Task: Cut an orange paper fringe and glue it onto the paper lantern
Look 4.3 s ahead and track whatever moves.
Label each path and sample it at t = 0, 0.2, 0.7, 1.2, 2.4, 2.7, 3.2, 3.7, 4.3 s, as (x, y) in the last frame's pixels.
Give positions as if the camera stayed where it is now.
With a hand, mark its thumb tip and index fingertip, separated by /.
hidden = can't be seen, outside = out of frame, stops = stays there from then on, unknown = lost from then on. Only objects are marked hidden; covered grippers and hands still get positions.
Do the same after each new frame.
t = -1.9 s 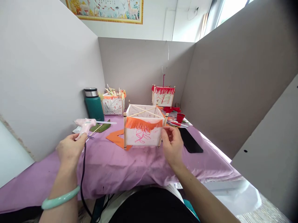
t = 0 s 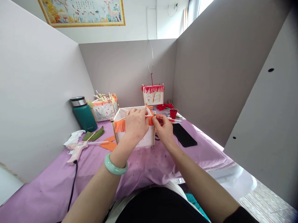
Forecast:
left hand: (147, 117)/(148, 116) (147, 117)/(148, 116) (149, 118)/(152, 119) (149, 119)/(154, 118) (132, 127)/(137, 120) (134, 127)/(137, 120) (134, 127)/(136, 118) (130, 127)/(133, 121) (131, 128)/(134, 119)
right hand: (154, 118)/(154, 118) (154, 117)/(154, 119) (153, 116)/(154, 119) (154, 119)/(154, 119) (141, 131)/(137, 120) (140, 131)/(138, 120) (140, 129)/(137, 119) (140, 133)/(136, 121) (138, 129)/(135, 119)

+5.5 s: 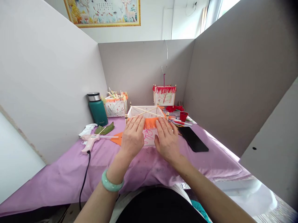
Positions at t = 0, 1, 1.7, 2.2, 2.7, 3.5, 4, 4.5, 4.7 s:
left hand: (140, 131)/(147, 118) (144, 117)/(143, 120) (154, 115)/(153, 119) (156, 115)/(155, 117) (157, 116)/(155, 119) (168, 143)/(168, 145) (162, 144)/(164, 148) (160, 143)/(162, 148) (159, 141)/(162, 148)
right hand: (159, 136)/(157, 122) (150, 116)/(147, 119) (167, 114)/(161, 112) (162, 122)/(158, 116) (161, 122)/(157, 116) (184, 133)/(172, 131) (178, 135)/(171, 133) (173, 135)/(168, 136) (167, 138)/(165, 138)

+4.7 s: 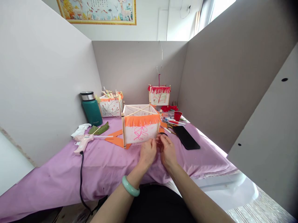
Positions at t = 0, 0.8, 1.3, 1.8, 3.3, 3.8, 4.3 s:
left hand: (153, 140)/(156, 146) (154, 140)/(156, 139) (150, 139)/(151, 137) (151, 138)/(149, 135) (154, 139)/(151, 138) (150, 138)/(149, 137) (151, 139)/(149, 137)
right hand: (161, 136)/(159, 136) (154, 139)/(153, 141) (152, 141)/(151, 143) (151, 142)/(151, 144) (154, 143)/(155, 145) (156, 140)/(156, 144) (152, 142)/(151, 144)

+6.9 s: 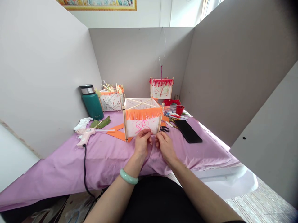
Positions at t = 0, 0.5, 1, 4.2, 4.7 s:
left hand: (152, 133)/(150, 131) (152, 133)/(152, 131) (154, 133)/(151, 130) (155, 134)/(155, 134) (130, 129)/(125, 124)

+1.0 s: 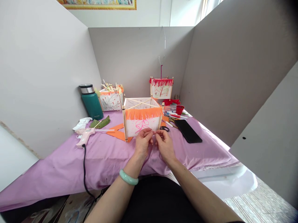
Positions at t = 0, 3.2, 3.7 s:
left hand: (154, 133)/(151, 130) (155, 134)/(155, 134) (130, 129)/(125, 124)

